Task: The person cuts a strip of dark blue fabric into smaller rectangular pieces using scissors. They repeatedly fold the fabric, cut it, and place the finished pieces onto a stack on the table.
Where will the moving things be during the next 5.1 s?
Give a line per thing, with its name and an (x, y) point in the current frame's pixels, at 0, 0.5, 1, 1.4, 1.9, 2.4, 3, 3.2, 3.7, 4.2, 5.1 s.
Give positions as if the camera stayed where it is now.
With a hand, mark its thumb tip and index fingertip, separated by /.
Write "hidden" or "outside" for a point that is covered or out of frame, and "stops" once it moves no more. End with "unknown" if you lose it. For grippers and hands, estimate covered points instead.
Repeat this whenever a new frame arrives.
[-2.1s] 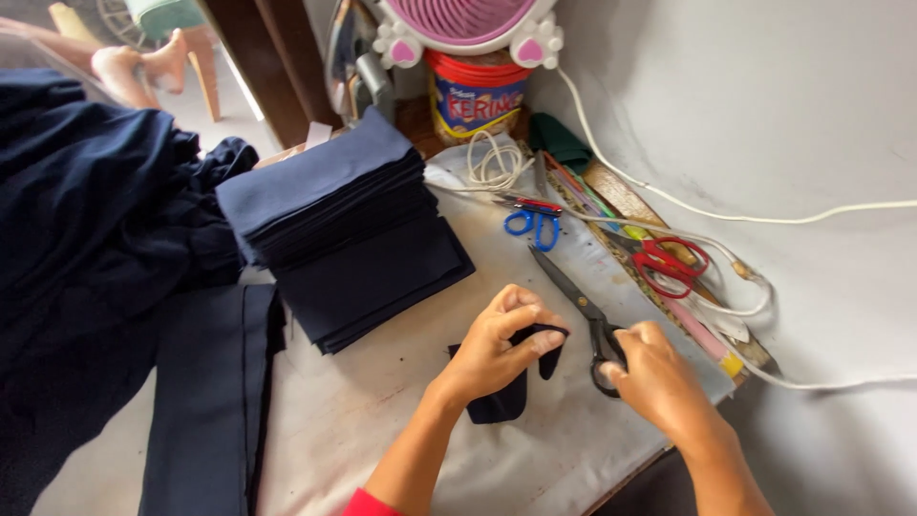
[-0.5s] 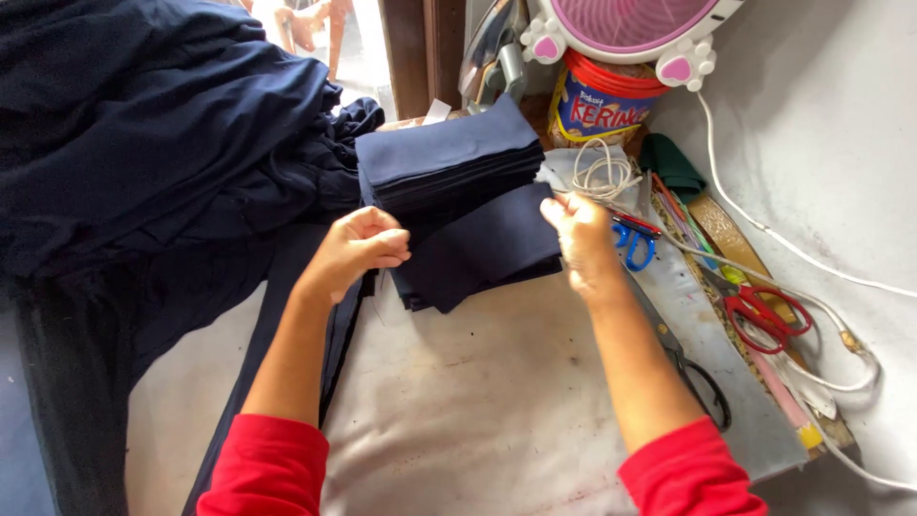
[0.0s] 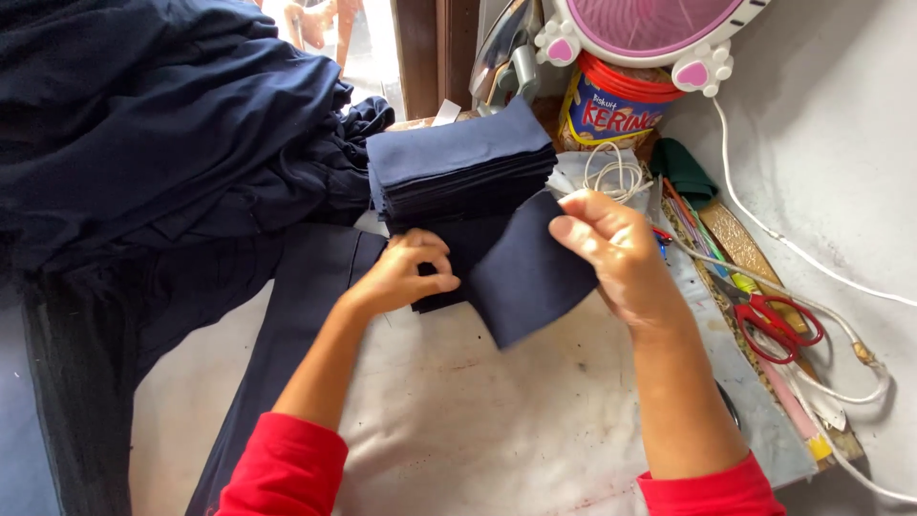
large black scissors: (691, 364) (691, 364) (691, 364) (691, 364) (691, 364) (691, 364) (691, 364) (691, 364) (682, 352) (689, 444) (662, 482)
folded navy fabric piece: (524, 275) (526, 285) (482, 260) stops
long navy fabric strip: (287, 344) (287, 344) (287, 344) (287, 344) (315, 368) (536, 495) (601, 389) (652, 329) (613, 309) (650, 300) (651, 302)
left hand: (456, 283)/(450, 275) (514, 318)/(531, 235) (419, 257)/(399, 236) (363, 278)/(337, 266) (323, 272)/(320, 261) (567, 431)/(531, 431) (515, 215)/(516, 218) (631, 119)/(650, 93) (581, 396)/(547, 374) (617, 357)/(637, 339) (639, 390)/(653, 342)
right hand: (561, 220)/(560, 216) (535, 229)/(531, 225) (546, 219)/(553, 219) (570, 255)/(591, 241) (676, 406)/(675, 393) (587, 429)/(580, 403) (643, 471)/(636, 458) (633, 424)/(618, 409) (677, 407)/(700, 386) (693, 513)/(657, 491) outside

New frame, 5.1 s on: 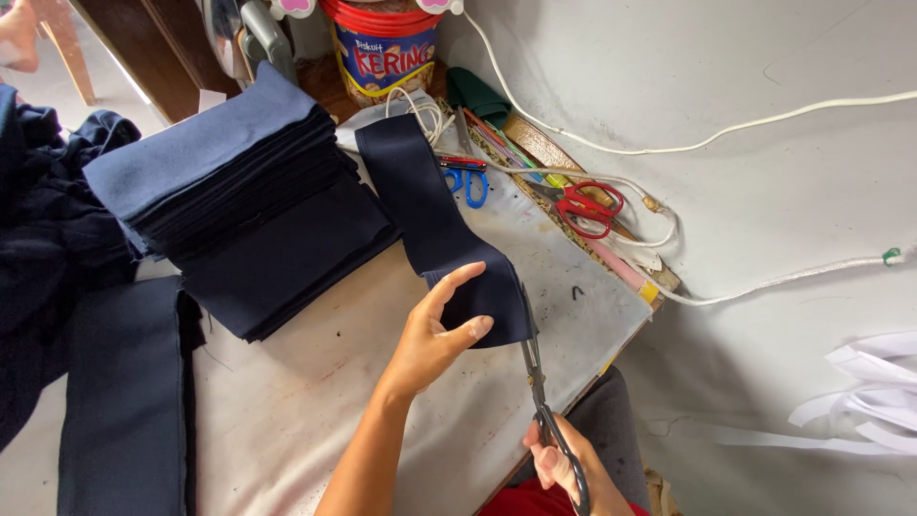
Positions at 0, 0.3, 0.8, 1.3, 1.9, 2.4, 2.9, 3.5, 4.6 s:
large black scissors: (537, 387) (535, 387) (535, 390) (534, 387) (532, 389) (533, 391) (525, 377) (529, 376) (529, 370)
right hand: (539, 446)/(527, 447) (540, 440)/(523, 446) (541, 436)/(524, 450) (528, 433)/(533, 466) (539, 440)/(523, 451) (528, 433)/(533, 464) (533, 431)/(514, 443) (524, 413)/(527, 449) (521, 405)/(524, 440)

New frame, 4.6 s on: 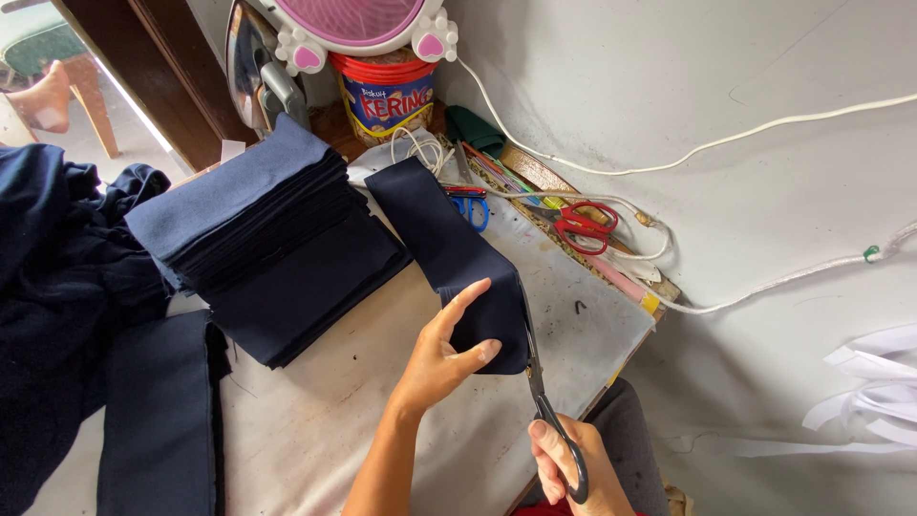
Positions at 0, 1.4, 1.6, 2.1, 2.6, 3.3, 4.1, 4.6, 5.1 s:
long navy fabric strip: (458, 265) (467, 279) (467, 279) (464, 280) (484, 290) (487, 291) (471, 296) (485, 304) (490, 305)
left hand: (492, 344)/(489, 286) (488, 352)/(489, 286) (489, 351)/(490, 287) (487, 348)/(488, 285) (503, 352)/(496, 287) (502, 353)/(498, 287) (472, 343)/(486, 290) (494, 352)/(490, 281) (496, 354)/(494, 284)
right hand: (531, 418)/(536, 453) (538, 424)/(526, 454) (536, 420)/(530, 458) (521, 429)/(541, 464) (545, 419)/(526, 445) (545, 418)/(531, 447) (532, 439)/(532, 473) (543, 429)/(526, 455) (530, 424)/(537, 460)

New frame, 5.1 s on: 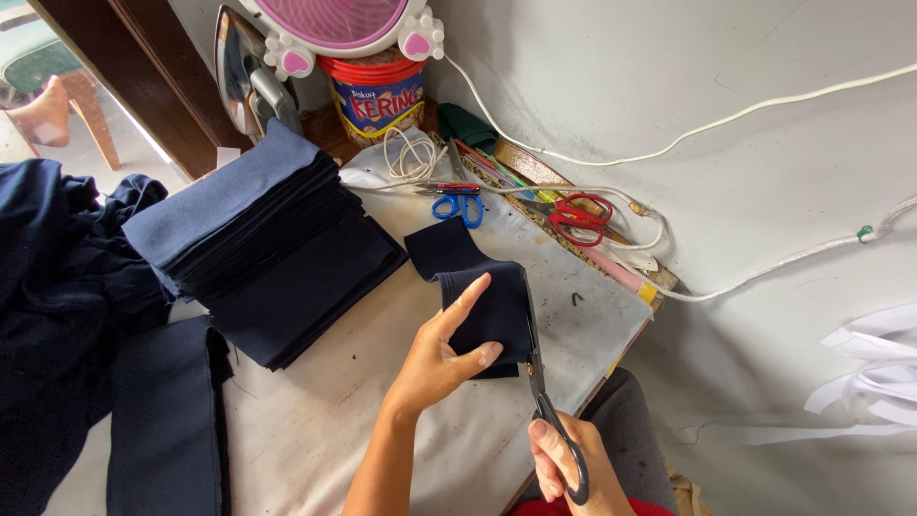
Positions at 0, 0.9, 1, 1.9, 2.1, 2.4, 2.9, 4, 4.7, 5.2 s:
long navy fabric strip: (483, 300) (494, 316) (494, 316) (489, 316) (499, 319) (498, 321) (495, 319) (502, 324) (484, 327) (483, 336)
right hand: (528, 417)/(536, 452) (546, 419)/(528, 447) (545, 420)/(532, 451) (540, 425)/(520, 445) (547, 421)/(525, 444) (544, 421)/(538, 453) (526, 424)/(545, 459) (538, 417)/(544, 456) (542, 430)/(526, 450) (546, 437)/(530, 457)

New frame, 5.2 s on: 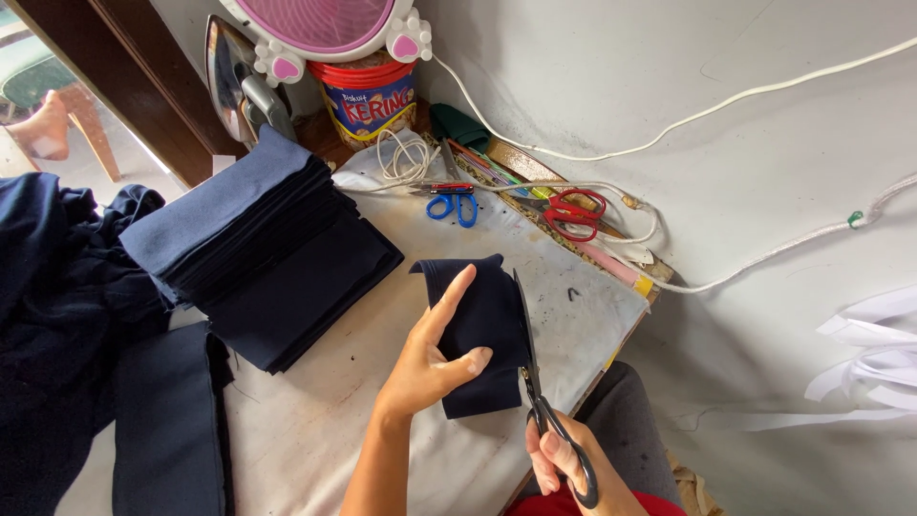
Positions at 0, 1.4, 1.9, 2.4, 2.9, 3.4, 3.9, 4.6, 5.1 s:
large black scissors: (533, 387) (535, 367) (523, 378) (524, 370) (537, 372) (532, 368) (530, 371) (532, 377) (551, 362)
left hand: (479, 353)/(473, 271) (477, 330)/(449, 267) (474, 330)/(446, 267) (475, 340)/(443, 265) (489, 350)/(459, 271) (487, 345)/(456, 269) (480, 353)/(460, 272) (480, 351)/(459, 269) (486, 369)/(483, 285)
right hand: (542, 432)/(528, 452) (527, 425)/(530, 452) (515, 425)/(546, 452) (525, 425)/(517, 443) (528, 411)/(534, 446) (515, 410)/(536, 443) (535, 425)/(515, 440) (516, 419)/(545, 452) (543, 404)/(521, 423)

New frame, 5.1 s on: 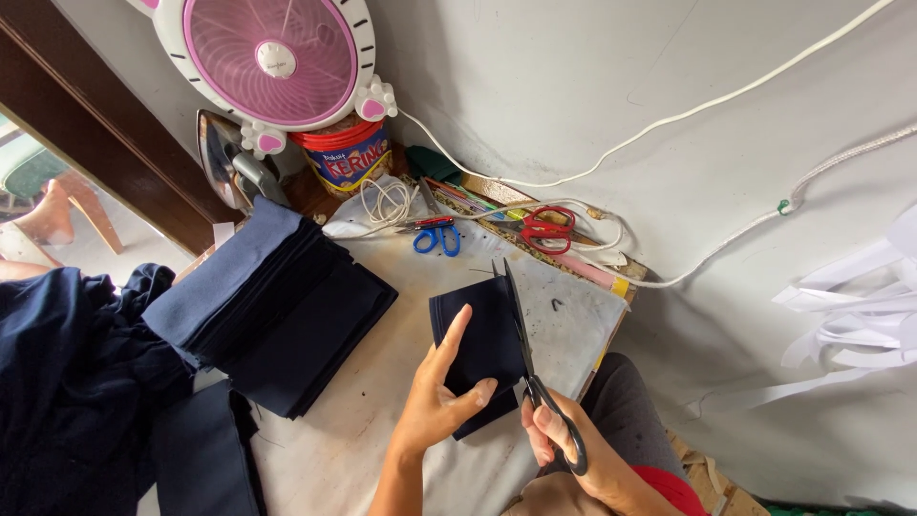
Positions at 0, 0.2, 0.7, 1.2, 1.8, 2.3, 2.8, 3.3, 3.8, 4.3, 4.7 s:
large black scissors: (529, 373) (526, 370) (527, 367) (532, 349) (528, 288) (509, 289) stops
long navy fabric strip: (480, 348) (478, 348) (475, 347) (482, 350) (402, 341) (406, 342) (477, 359) (474, 366) (475, 363) (486, 361) (487, 366)
left hand: (482, 385)/(469, 311) (480, 385)/(467, 310) (476, 383)/(462, 309) (482, 390)/(474, 316) (407, 352)/(346, 301) (404, 347)/(352, 298) (469, 368)/(470, 326) (453, 345)/(468, 322) (450, 349)/(466, 322) (452, 365)/(453, 307) (466, 362)/(474, 328)
right hand: (535, 409)/(522, 429) (531, 407)/(533, 435) (517, 405)/(548, 434) (534, 389)/(543, 421) (540, 325)/(557, 322) (508, 389)/(506, 372) (513, 353)/(491, 325) (510, 390)/(506, 389) (498, 347)/(499, 343) (494, 331)/(504, 328) (493, 337)/(501, 337)

